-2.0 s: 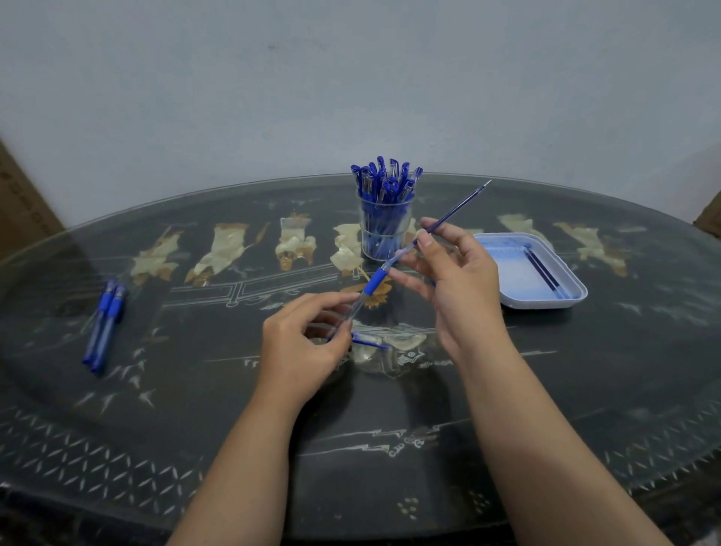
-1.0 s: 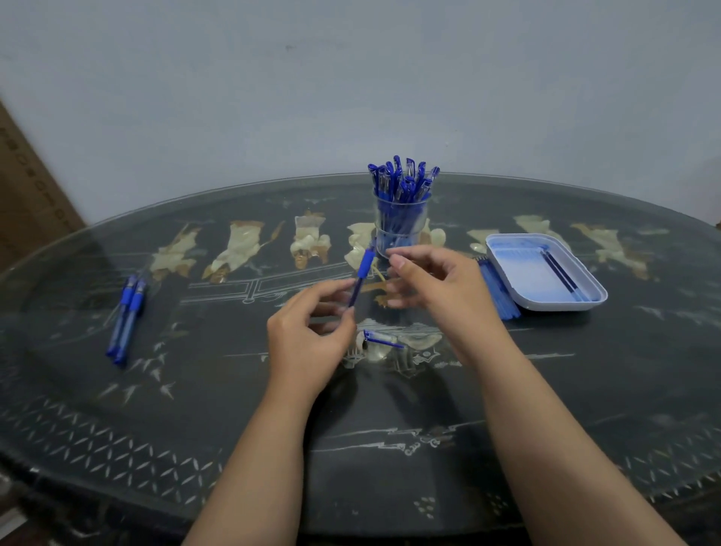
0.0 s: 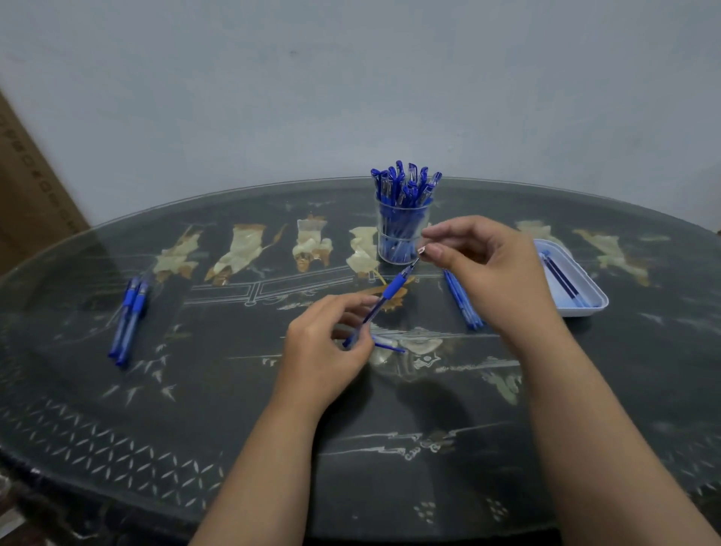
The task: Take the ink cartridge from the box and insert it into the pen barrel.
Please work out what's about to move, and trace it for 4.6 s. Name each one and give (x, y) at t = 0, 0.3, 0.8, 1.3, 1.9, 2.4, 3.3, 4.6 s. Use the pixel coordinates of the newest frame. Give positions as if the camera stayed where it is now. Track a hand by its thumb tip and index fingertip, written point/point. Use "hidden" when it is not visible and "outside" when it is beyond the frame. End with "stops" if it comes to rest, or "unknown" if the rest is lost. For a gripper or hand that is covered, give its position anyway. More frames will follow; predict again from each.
clear pen with blue grip: (376, 308) (377, 308) (378, 310) (377, 305) (379, 305) (379, 305) (361, 288) (379, 294)
small metal pen tip: (420, 250) (428, 248) (410, 274) (407, 265) hidden hidden (372, 247) hidden
clear pen cap with blue clip: (388, 346) (388, 346) (388, 346) (388, 346) (388, 346) (388, 346) (372, 339) (396, 256)
left hand: (361, 332)/(376, 299) (362, 332)/(377, 300) (362, 335)/(379, 301) (362, 331)/(376, 298) (363, 331)/(377, 298) (362, 327)/(377, 295) (353, 321)/(357, 271) (368, 330)/(377, 280)
right hand: (427, 254)/(424, 240) (433, 251)/(430, 236) (405, 263)/(421, 272) (408, 265)/(406, 254) (400, 261)/(406, 244) (401, 258)/(412, 272) (371, 349)/(368, 315) (400, 255)/(396, 236)

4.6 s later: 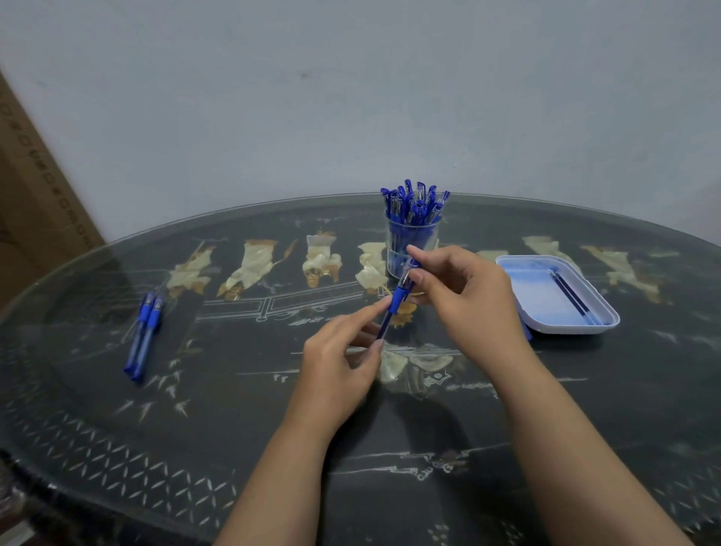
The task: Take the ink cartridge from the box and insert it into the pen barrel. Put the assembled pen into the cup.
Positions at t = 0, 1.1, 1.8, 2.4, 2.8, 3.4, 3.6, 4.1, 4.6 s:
clear pen with blue grip: (390, 312) (469, 156) (423, 217) (417, 222) hidden hidden hidden hidden hidden
clear pen cap with blue clip: (409, 277) (499, 113) (431, 194) hidden hidden hidden hidden hidden hidden
clear pen with blue grip: (148, 339) (148, 339) (148, 339) (148, 339) (148, 339) (148, 339) (148, 339) (150, 330) (231, 325)
clear pen cap with blue clip: (158, 304) (158, 304) (158, 304) (158, 304) (158, 304) (158, 304) (158, 304) (150, 306) (209, 308)
left hand: (378, 347)/(388, 297) (312, 328)/(306, 314) (321, 329)/(312, 317) (321, 329)/(313, 317) (302, 326)/(301, 312) (90, 365)/(88, 339) (91, 366)/(91, 340) (99, 373)/(102, 350) (146, 352)/(138, 316)
right hand: (411, 274)/(407, 256) (491, 130)/(505, 92) (432, 194)/(432, 189) (429, 203)/(420, 194) (439, 246)/(421, 226) (211, 370)/(201, 360) (158, 354)/(163, 346) (153, 342)/(158, 352) (254, 342)/(249, 335)

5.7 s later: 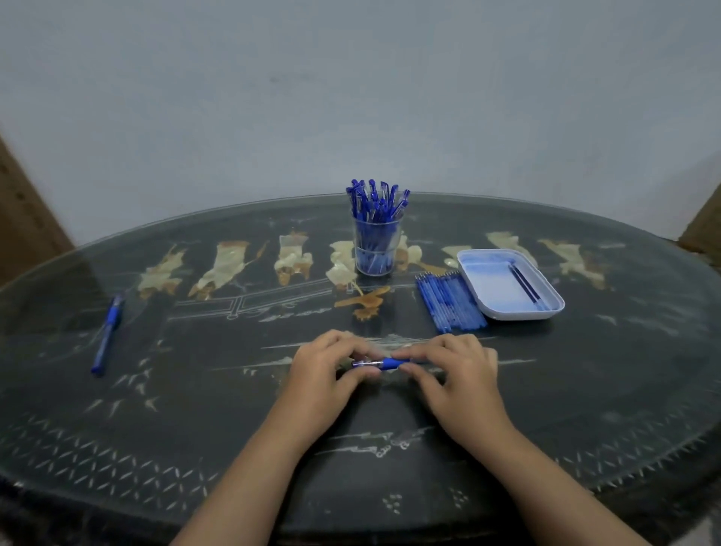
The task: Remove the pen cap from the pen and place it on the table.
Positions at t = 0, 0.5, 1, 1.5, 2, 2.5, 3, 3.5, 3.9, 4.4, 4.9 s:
clear pen with blue grip: (397, 364) (393, 366) (392, 365) (392, 358) (409, 348) (400, 355) (399, 352) (401, 350) (400, 352) (406, 347) (408, 345)
clear pen cap with blue clip: (367, 364) (369, 366) (372, 368) (364, 360) (348, 347) (346, 361) stops
small metal pen tip: hidden hidden hidden hidden (381, 347) (371, 356) (370, 353) (370, 351) (364, 352) (325, 340) (328, 358)
left hand: (376, 375)/(383, 358) (376, 364)/(380, 367) (367, 364)/(374, 367) (378, 368)/(380, 354) (351, 346)/(351, 341) (374, 363)/(374, 352) (374, 355)/(372, 350) (384, 363)/(372, 325) (373, 360)/(371, 347) (324, 347)/(336, 330) (335, 364)/(333, 337)
right hand: (403, 368)/(395, 355) (406, 367)/(395, 357) (403, 368)/(391, 355) (402, 363)/(392, 348) (409, 355)/(404, 345) (399, 361)/(393, 349) (402, 358)/(394, 345) (403, 356)/(394, 344) (402, 357)/(393, 345) (406, 354)/(398, 341) (411, 349)/(400, 336)

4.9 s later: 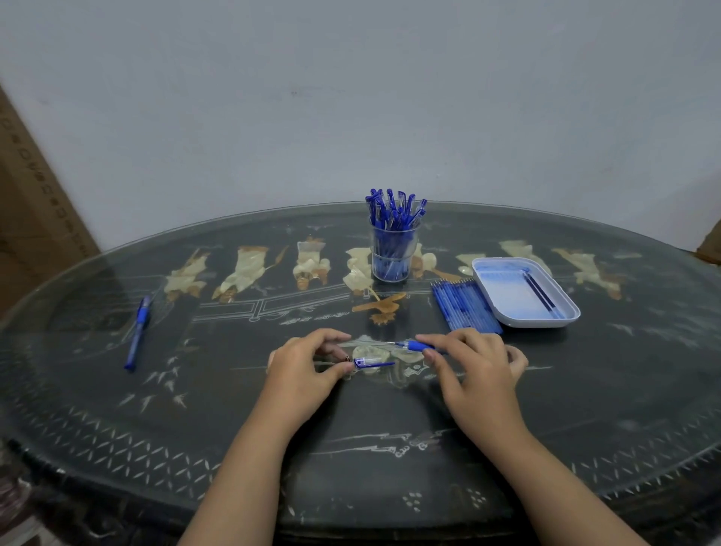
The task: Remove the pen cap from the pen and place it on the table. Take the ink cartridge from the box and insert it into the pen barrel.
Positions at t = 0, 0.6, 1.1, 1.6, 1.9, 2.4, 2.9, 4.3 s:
clear pen with blue grip: (426, 348) (408, 352) (405, 361) (404, 363) (359, 320) (331, 306) (334, 307) (368, 300)
empty translucent ink cartridge: (393, 344) (420, 293) (430, 306) (455, 302) (465, 263) (444, 321) (446, 320) hidden
left hand: (354, 366)/(353, 339) (410, 384)/(401, 343) (405, 381)/(407, 351) (398, 386)/(406, 359) (360, 339)/(360, 312) (334, 322)/(327, 301) (338, 322)/(331, 301) (372, 317)/(365, 294)
right hand: (430, 352)/(418, 340) (409, 333)/(415, 324) (430, 327)/(425, 304) (468, 293)/(481, 264) (480, 234)/(484, 214) (434, 293)/(433, 291) (431, 297)/(430, 295) (546, 303)/(541, 298)

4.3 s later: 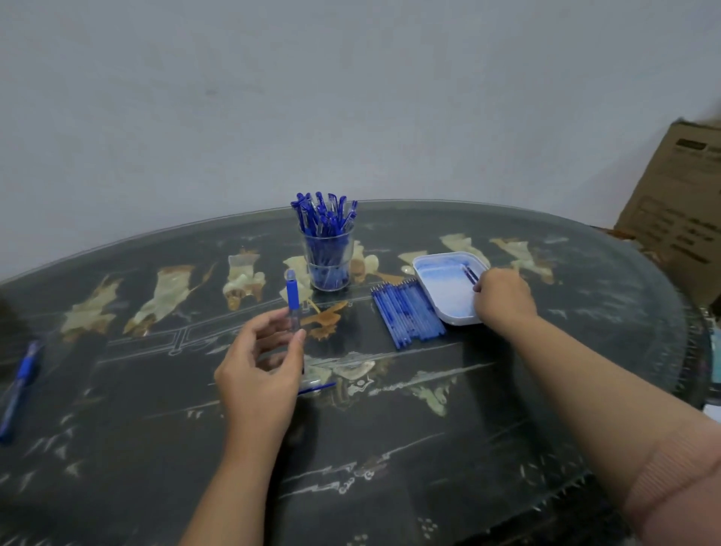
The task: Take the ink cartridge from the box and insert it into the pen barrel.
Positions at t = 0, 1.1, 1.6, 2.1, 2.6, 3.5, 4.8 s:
clear pen with blue grip: (295, 320) (265, 340) (275, 352) (279, 353) (280, 352) (238, 337) (268, 350)
small metal pen tip: (279, 391) (279, 391) hidden hidden hidden (277, 389) (283, 315)
blue ink cartridge: (471, 278) (309, 290) (322, 256) (330, 257) (310, 268) (232, 337) hidden
left hand: (303, 337)/(290, 315) (269, 357)/(263, 332) (268, 371)/(277, 343) (270, 372)/(282, 343) (271, 373)/(282, 343) (236, 362)/(236, 337) (261, 369)/(276, 344)
right hand: (487, 296)/(482, 291) (314, 313)/(310, 282) (313, 279)/(316, 253) (321, 278)/(325, 253) (306, 296)/(303, 274) (274, 398)/(276, 377) (277, 312)/(291, 301)

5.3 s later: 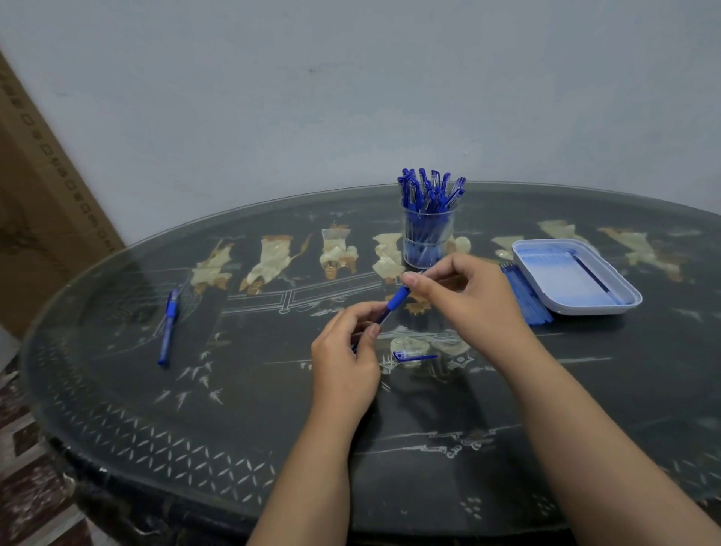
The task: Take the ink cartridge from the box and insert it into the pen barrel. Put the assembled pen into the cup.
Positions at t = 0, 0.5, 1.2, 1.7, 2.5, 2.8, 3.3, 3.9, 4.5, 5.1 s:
clear pen with blue grip: (384, 314) (387, 312) (387, 313) (374, 305) (387, 306) (385, 307) (461, 213) (447, 197) (438, 216) hidden
clear pen cap with blue clip: (413, 357) (413, 357) (413, 357) (404, 350) (412, 269) (407, 270) (488, 183) (467, 167) (453, 189) hidden
small metal pen tip: (409, 280) (409, 279) (411, 278) (389, 268) hidden hidden hidden hidden hidden hidden
left hand: (371, 333)/(391, 309) (375, 335)/(396, 298) (374, 336)/(396, 300) (367, 330)/(381, 292) (370, 336)/(388, 300) (370, 335)/(388, 301) (331, 307)/(325, 287) (310, 328)/(302, 313) (292, 324)/(290, 311) (134, 379)/(132, 364)
right hand: (404, 276)/(415, 283) (410, 277)/(406, 270) (406, 280)/(408, 283) (401, 357)/(390, 342) (410, 274)/(410, 256) (407, 275)/(406, 266) (494, 184)/(497, 166) (469, 167)/(475, 156) (462, 206)/(463, 185) (156, 342)/(163, 314)

